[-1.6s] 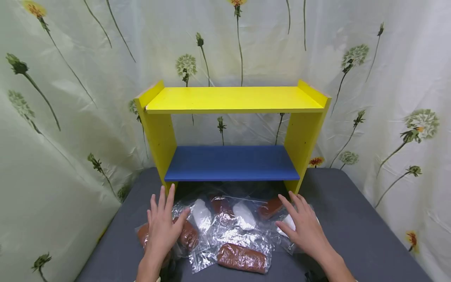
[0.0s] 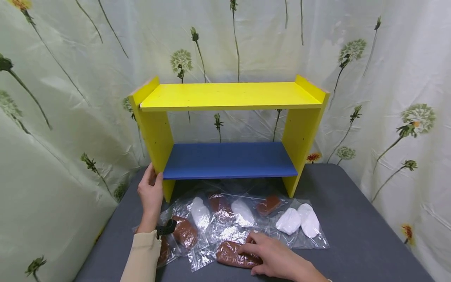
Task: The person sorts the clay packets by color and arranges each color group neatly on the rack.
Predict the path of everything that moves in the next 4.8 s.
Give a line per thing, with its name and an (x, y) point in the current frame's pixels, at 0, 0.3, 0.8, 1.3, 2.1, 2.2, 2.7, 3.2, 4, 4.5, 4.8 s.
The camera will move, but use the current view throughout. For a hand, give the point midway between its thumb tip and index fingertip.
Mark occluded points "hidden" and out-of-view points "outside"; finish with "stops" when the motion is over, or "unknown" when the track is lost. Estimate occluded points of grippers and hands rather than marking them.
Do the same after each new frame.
long brown clay packet: (240, 255) (239, 255) (238, 250) (237, 237) (234, 229) (234, 225) (232, 209) (236, 192) (248, 155) (253, 129) (259, 109)
right hand: (241, 267) (241, 265) (240, 256) (239, 249) (240, 239) (241, 236) (240, 220) (245, 202) (258, 169) (262, 141) (267, 124)

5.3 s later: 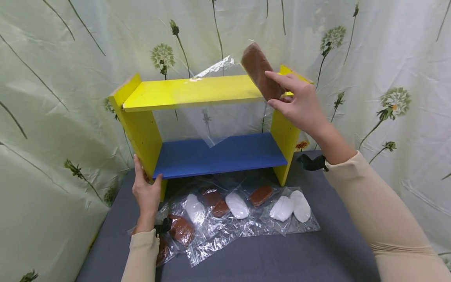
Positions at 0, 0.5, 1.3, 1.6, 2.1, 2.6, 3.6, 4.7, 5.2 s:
long brown clay packet: (262, 73) (275, 71) (278, 82) stops
right hand: (265, 88) (273, 81) (277, 90) (277, 93) (278, 93) (281, 102) (270, 154) (256, 192) (256, 200)

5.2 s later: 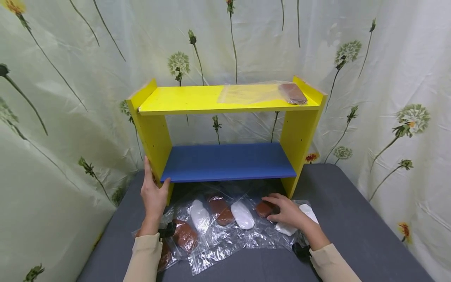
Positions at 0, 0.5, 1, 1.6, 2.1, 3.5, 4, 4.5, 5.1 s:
small brown clay packet: (266, 208) (265, 210) (262, 208) (260, 204) (257, 200) (250, 175) (245, 152) (246, 113) (257, 72)
right hand: (264, 210) (265, 210) (264, 209) (263, 204) (260, 203) (256, 182) (252, 160) (253, 122) (262, 80)

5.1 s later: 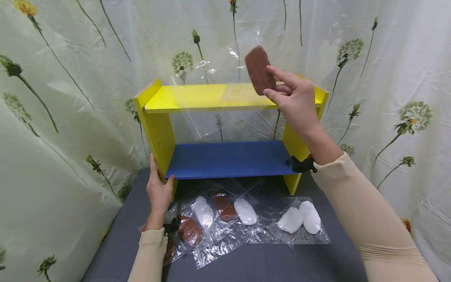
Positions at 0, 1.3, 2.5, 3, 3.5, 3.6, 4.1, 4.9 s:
small brown clay packet: (260, 70) (265, 91) stops
right hand: (264, 79) (265, 93) (261, 125) (244, 167) (235, 194) (235, 199) (234, 215) (232, 217)

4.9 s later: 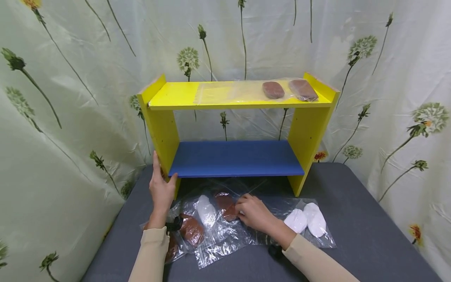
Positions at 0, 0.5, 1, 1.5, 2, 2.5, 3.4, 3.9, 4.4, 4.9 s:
brown clay packet: (227, 207) (230, 210) (227, 208) (225, 208) (229, 201) (231, 196) (228, 164) (222, 140) (227, 99) (238, 70)
right hand: (235, 217) (238, 224) (223, 214) (221, 216) (226, 204) (230, 198) (235, 172) (231, 147) (235, 107) (243, 77)

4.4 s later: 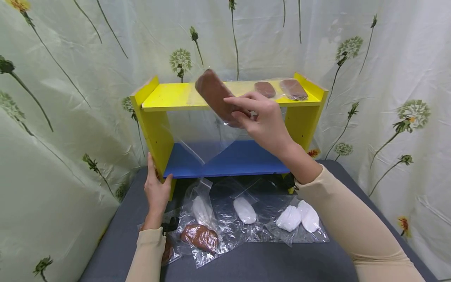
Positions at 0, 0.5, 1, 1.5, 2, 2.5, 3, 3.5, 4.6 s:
brown clay packet: (219, 99) (229, 71) (233, 75) (230, 89) stops
left hand: (157, 165) (157, 166) (157, 165) (157, 165) (158, 165) (158, 166) (157, 166) (162, 172) (209, 224)
right hand: (227, 107) (234, 77) (231, 75) (228, 87) (230, 96) (240, 92) (277, 115) (299, 136) (300, 159)

